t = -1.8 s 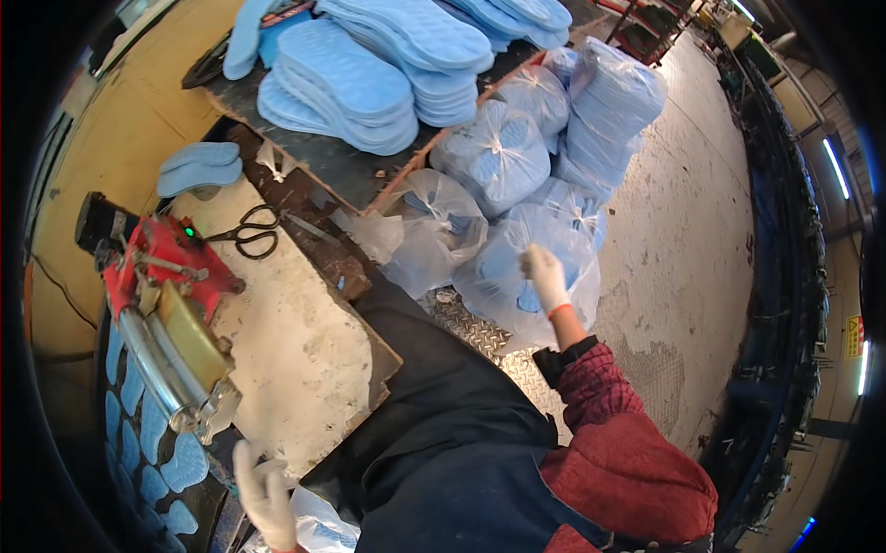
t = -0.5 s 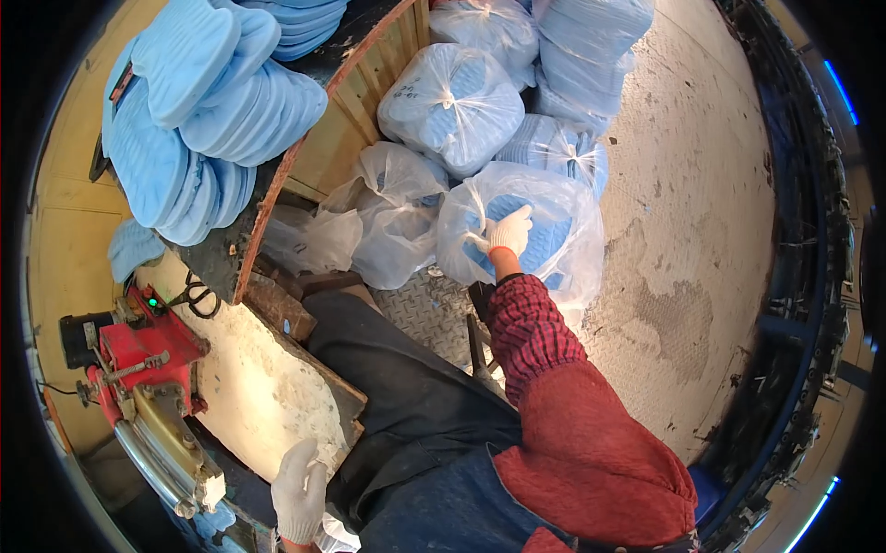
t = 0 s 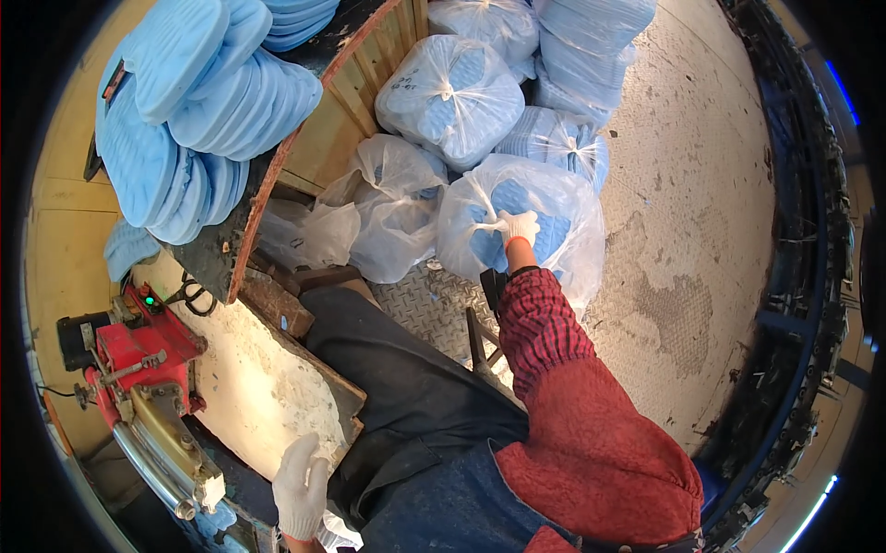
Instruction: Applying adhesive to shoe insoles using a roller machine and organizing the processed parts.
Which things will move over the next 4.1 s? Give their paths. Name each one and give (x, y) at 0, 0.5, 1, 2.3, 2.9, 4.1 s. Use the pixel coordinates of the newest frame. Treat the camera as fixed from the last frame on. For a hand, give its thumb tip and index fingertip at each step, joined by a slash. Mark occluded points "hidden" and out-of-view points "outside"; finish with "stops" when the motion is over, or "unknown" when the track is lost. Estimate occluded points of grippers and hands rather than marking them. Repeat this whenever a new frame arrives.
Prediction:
stack of blue insoles: (533, 232) (510, 230) (553, 233) (312, 411) (302, 406) (294, 425)
left hand: (319, 463)/(310, 442) (314, 470)/(305, 450) (320, 462)/(313, 441) (326, 427)/(336, 393) (166, 413)/(147, 402) (141, 409)/(139, 400)
right hand: (499, 213)/(526, 216) (492, 204)/(486, 218) (538, 227)/(536, 216) (320, 390)/(298, 339) (291, 367)/(253, 319) (287, 383)/(254, 348)

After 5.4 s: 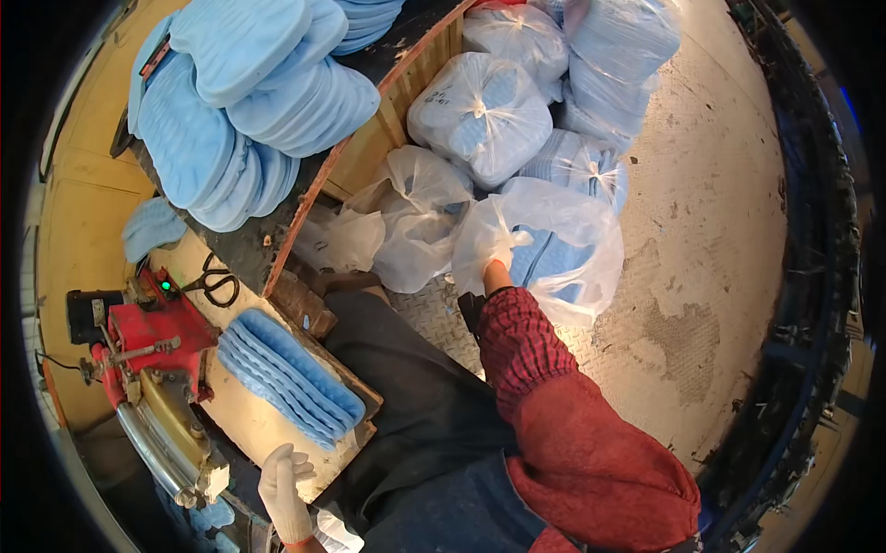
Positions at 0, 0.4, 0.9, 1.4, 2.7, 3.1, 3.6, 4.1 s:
stack of blue insoles: (288, 376) (288, 376) (288, 376) (288, 376) (293, 391) (294, 405) (290, 416) (277, 416)
stack of blue insoles: (547, 260) (547, 260) (528, 257) (534, 254) (296, 517) (245, 447) (259, 452) (252, 483)
left hand: (278, 463)/(286, 451) (277, 479)/(282, 466) (283, 473)/(288, 459) (291, 480)/(294, 463) (287, 528)/(278, 505) (258, 436)/(224, 448) (276, 445)/(233, 448) (286, 515)/(271, 510)
right hand: (479, 230)/(489, 240) (449, 247)/(459, 249) (495, 247)/(524, 238) (502, 262)/(537, 244) (301, 409)/(275, 399) (305, 416)/(285, 408) (303, 415)/(284, 409) (316, 368)/(314, 367)

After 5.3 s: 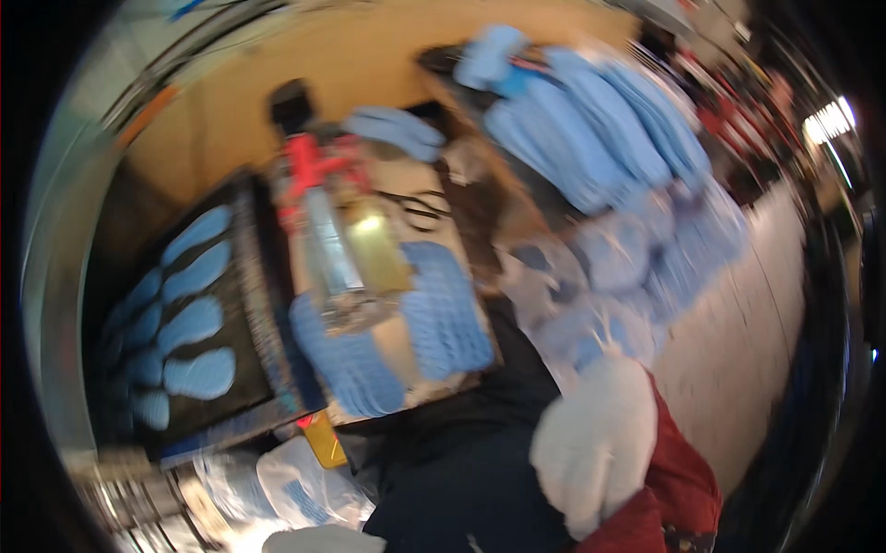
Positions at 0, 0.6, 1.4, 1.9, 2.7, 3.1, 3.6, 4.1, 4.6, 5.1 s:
blue textured insole: hidden hidden hidden (458, 293) (415, 347) (327, 254) (329, 350) (394, 367) (445, 301) (438, 300)
left hand: outside outside (322, 362)/(321, 357) (320, 283)/(295, 258) (375, 336)/(372, 323) (316, 258)/(320, 223) (311, 314)/(309, 267) (311, 372)/(275, 317) (312, 357)/(289, 336) (315, 355)/(282, 331)
right hand: (634, 500)/(607, 516) (671, 490)/(633, 518) (735, 387)/(726, 406) (438, 305)/(436, 284) (421, 319)/(419, 313) (438, 299)/(439, 292) (440, 304)/(440, 296) (411, 377)/(395, 362) (439, 295)/(437, 278) (435, 296)/(440, 278)

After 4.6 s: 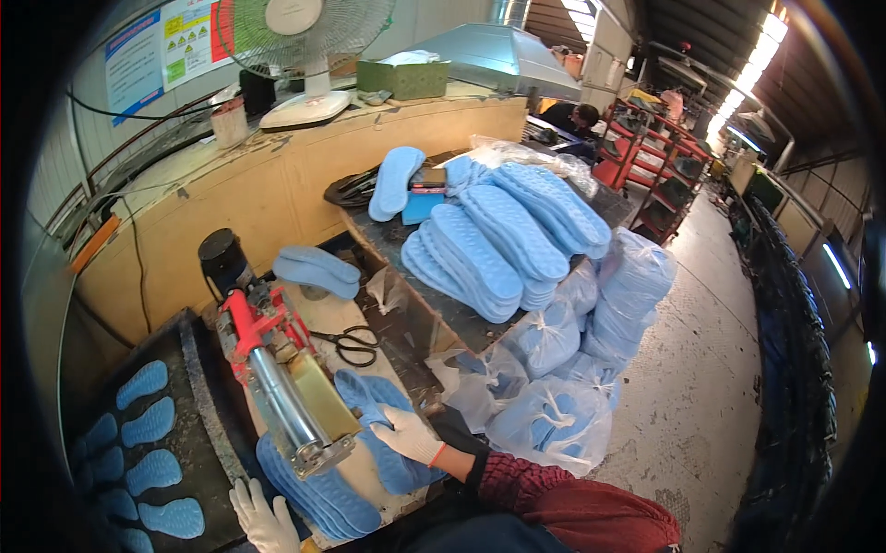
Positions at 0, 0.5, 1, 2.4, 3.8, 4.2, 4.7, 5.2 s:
blue textured insole: (383, 429) (377, 428) (379, 427) (410, 414) (311, 462) (250, 482) (226, 481) (226, 481)
left hand: (278, 499)/(252, 483) (280, 496)/(245, 479) (280, 497)/(235, 481) (289, 499)/(248, 481) (269, 460)/(265, 431) (211, 500)/(220, 478) (197, 508)/(188, 514) (197, 516)/(181, 477)
right hand: (376, 424)/(371, 410) (373, 426)/(373, 408) (373, 425)/(377, 414) (388, 418)/(393, 403) (391, 416)/(383, 407) (350, 468)/(339, 424) (335, 472)/(339, 440) (369, 365)/(346, 347)

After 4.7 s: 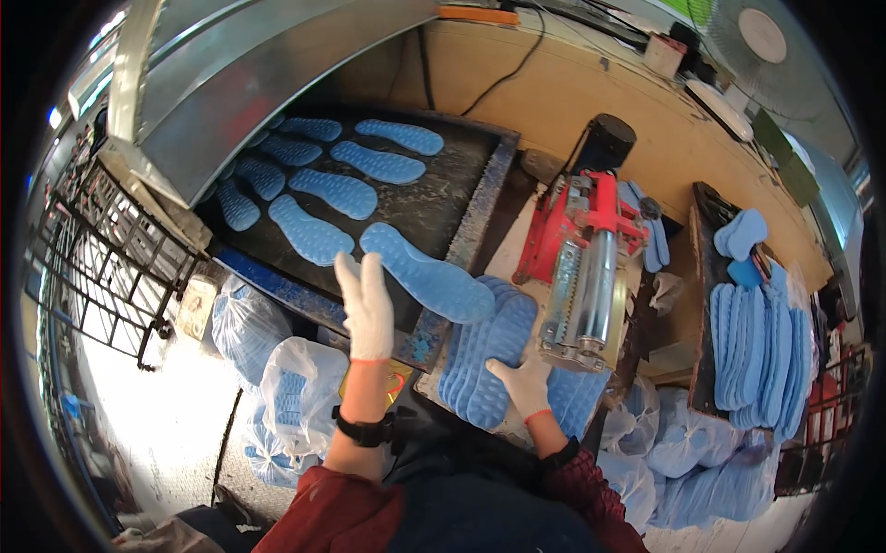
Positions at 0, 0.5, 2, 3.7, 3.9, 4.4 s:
blue textured insole: hidden (621, 299) (427, 227) stops
blue textured insole: hidden hidden hidden (487, 367) (478, 318) (460, 185)
left hand: (372, 264)/(345, 257) (421, 284)/(424, 238) (406, 195)/(416, 209) (448, 299)/(496, 316) (436, 265)/(473, 264) (420, 163)/(443, 167)
right hand: (494, 359)/(522, 343) (639, 333)/(646, 306) (556, 372)/(574, 367) (511, 357)/(521, 333) (504, 348)/(518, 322) (558, 374)/(561, 359)

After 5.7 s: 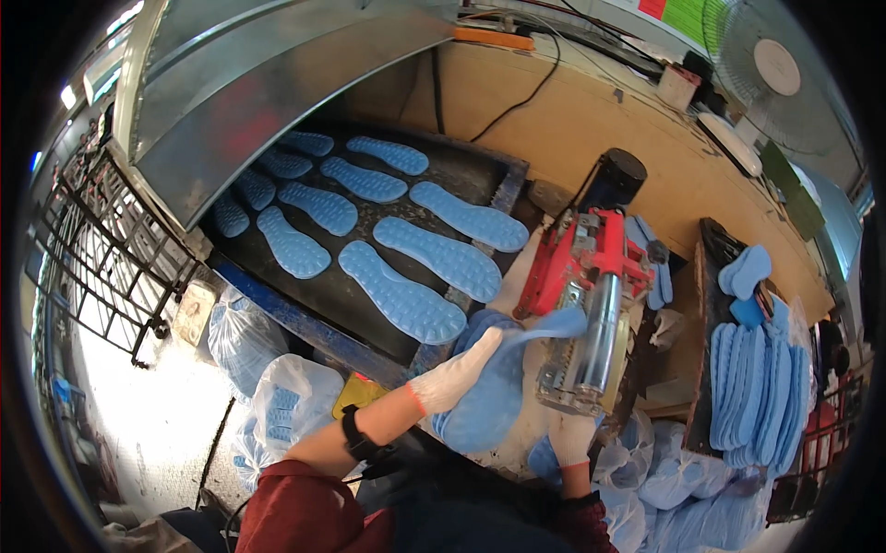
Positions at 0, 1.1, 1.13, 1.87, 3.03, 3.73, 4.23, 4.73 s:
blue textured insole: (504, 373) (489, 178) (499, 180) (481, 180) stops
left hand: (498, 338)/(515, 333) (498, 163)/(488, 163) (515, 171)/(505, 166) (522, 287)/(519, 261) (541, 238)/(529, 227) (425, 322)/(410, 264) (463, 342)/(464, 332) (495, 385)/(473, 347)
right hand: (558, 405)/(561, 393) (552, 417)/(556, 413) (554, 417)/(560, 413) (558, 404)/(561, 398) (556, 411)/(563, 405) (562, 408)/(563, 402) (559, 407)/(561, 408) (580, 412)/(603, 399)

